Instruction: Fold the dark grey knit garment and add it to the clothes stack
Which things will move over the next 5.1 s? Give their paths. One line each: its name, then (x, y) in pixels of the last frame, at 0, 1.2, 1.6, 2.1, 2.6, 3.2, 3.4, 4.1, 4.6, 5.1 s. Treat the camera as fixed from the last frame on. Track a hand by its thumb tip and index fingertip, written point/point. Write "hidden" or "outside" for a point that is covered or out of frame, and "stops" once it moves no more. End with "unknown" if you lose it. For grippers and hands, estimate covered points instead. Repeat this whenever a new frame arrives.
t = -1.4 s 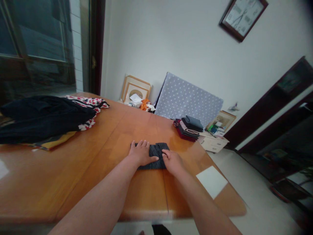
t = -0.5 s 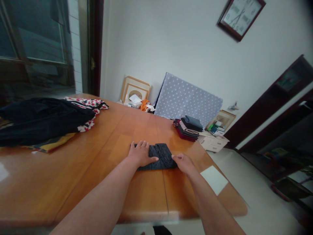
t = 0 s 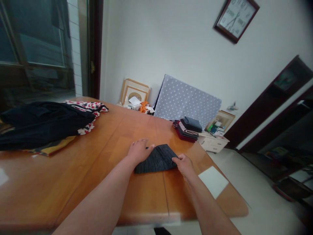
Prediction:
dark grey knit garment: (157, 159) (150, 157) (150, 157) (150, 158) (153, 159) (153, 158) (153, 158) (159, 159) stops
left hand: (154, 146)/(148, 141) (144, 137)/(147, 143) (149, 148)/(148, 146) (146, 144)/(147, 139) (149, 152)/(150, 150) (149, 151)/(150, 149) (149, 150)/(150, 149) (151, 164)/(161, 160) (153, 166)/(158, 159) (154, 163)/(158, 158)
right hand: (175, 158)/(177, 161) (154, 168)/(152, 162) (152, 171)/(148, 163) (146, 175)/(144, 165) (172, 164)/(170, 162) (154, 173)/(155, 161) (156, 171)/(157, 161) (159, 171)/(160, 162) (160, 169)/(162, 161) (159, 167)/(163, 162)

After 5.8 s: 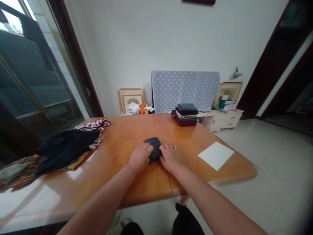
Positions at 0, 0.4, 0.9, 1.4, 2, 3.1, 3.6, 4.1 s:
left hand: (147, 157)/(153, 153) (147, 157)/(151, 153) (145, 153)/(147, 150) (144, 154)/(146, 150) (138, 149)/(140, 147) (145, 154)/(146, 151) (144, 154)/(142, 151) unknown
right hand: (162, 156)/(160, 152) (163, 156)/(161, 153) (161, 159)/(157, 154) (164, 158)/(160, 154) (150, 160)/(148, 154) (162, 146)/(163, 144) (152, 144)/(155, 148) (148, 150)/(149, 145)

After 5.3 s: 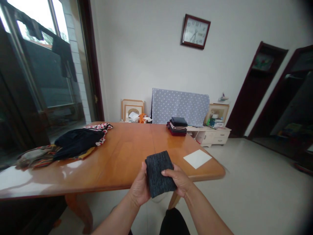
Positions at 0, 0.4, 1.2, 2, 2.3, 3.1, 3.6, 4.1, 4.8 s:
dark grey knit garment: (160, 174) (162, 193) (158, 210) (156, 230) (159, 234) outside (169, 220) (180, 207) (177, 199)
left hand: (147, 164)/(163, 165) (163, 192)/(164, 178) (161, 210)/(162, 191) (168, 219)/(171, 194) (170, 225)/(173, 198) (172, 225)/(160, 175) (151, 189)/(164, 183) (158, 195)/(164, 183) (166, 202)/(173, 203)
right hand: (163, 174)/(161, 166) (167, 196)/(164, 177) (175, 209)/(175, 197) (167, 214)/(161, 207) (162, 211)/(162, 180) (160, 216)/(158, 207) (179, 190)/(174, 187) (193, 177)/(188, 175) (192, 174)/(185, 171)

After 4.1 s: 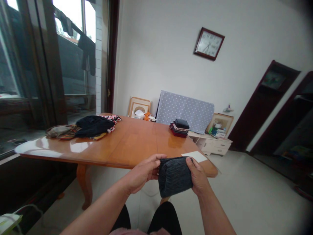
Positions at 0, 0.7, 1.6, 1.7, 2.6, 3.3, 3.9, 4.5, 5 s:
dark grey knit garment: (175, 176) (174, 171) (172, 167) (172, 167) (169, 169) (167, 173) (166, 175) (167, 175) (165, 180)
left hand: (161, 162)/(166, 158) (166, 166)/(171, 171) (162, 159)/(168, 159) (161, 158)/(167, 158) (158, 155)/(157, 157) (162, 160)/(162, 158) (161, 158)/(162, 160) (163, 168)/(163, 156) (172, 181)/(167, 161)
right hand: (188, 159)/(184, 160) (187, 156)/(182, 156) (189, 158)/(184, 158) (189, 158)/(184, 158) (184, 162)/(180, 160) (184, 165)/(181, 162) (181, 162)/(176, 164) (182, 166)/(178, 163) (175, 169)/(172, 165)

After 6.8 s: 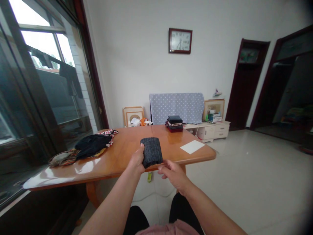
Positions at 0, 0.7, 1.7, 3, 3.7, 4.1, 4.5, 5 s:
dark grey knit garment: (152, 152) (156, 152) (156, 153) (172, 175) (171, 177) (172, 168) stops
left hand: (144, 145)/(149, 148) (145, 146)/(149, 146) (146, 146)/(150, 147) (171, 167)/(174, 162) (163, 158)/(166, 163) (151, 158)/(166, 160) (162, 165)/(164, 157) (161, 162)/(163, 158)
right hand: (160, 166)/(158, 163) (164, 158)/(162, 162) (163, 162)/(160, 162) (179, 170)/(174, 155) (178, 166)/(174, 164) (182, 158)/(177, 152) (182, 158)/(178, 152) (181, 160)/(176, 155)

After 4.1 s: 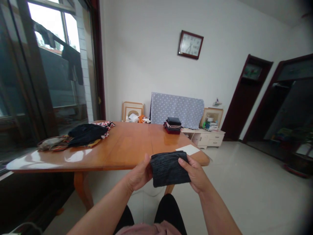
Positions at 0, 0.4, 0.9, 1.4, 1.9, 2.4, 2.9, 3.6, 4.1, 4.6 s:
dark grey knit garment: (170, 168) (169, 168) (168, 170) (171, 167) (170, 167) (171, 167) (173, 167) (170, 166) (166, 167) (163, 170)
left hand: (151, 155)/(164, 159) (161, 163)/(163, 156) (159, 160)/(161, 157) (156, 157)/(155, 152) (160, 160)/(161, 160) (157, 159)/(165, 156) (159, 169)/(164, 158) (158, 167)/(159, 160) (154, 157)/(158, 154) (155, 157)/(159, 159)
right hand: (181, 159)/(176, 153) (181, 160)/(176, 153) (179, 162)/(174, 156) (182, 160)/(177, 155) (182, 160)/(179, 153) (184, 160)/(182, 151) (184, 164)/(182, 153) (184, 160)/(182, 149) (177, 161)/(175, 153) (176, 164)/(172, 158)

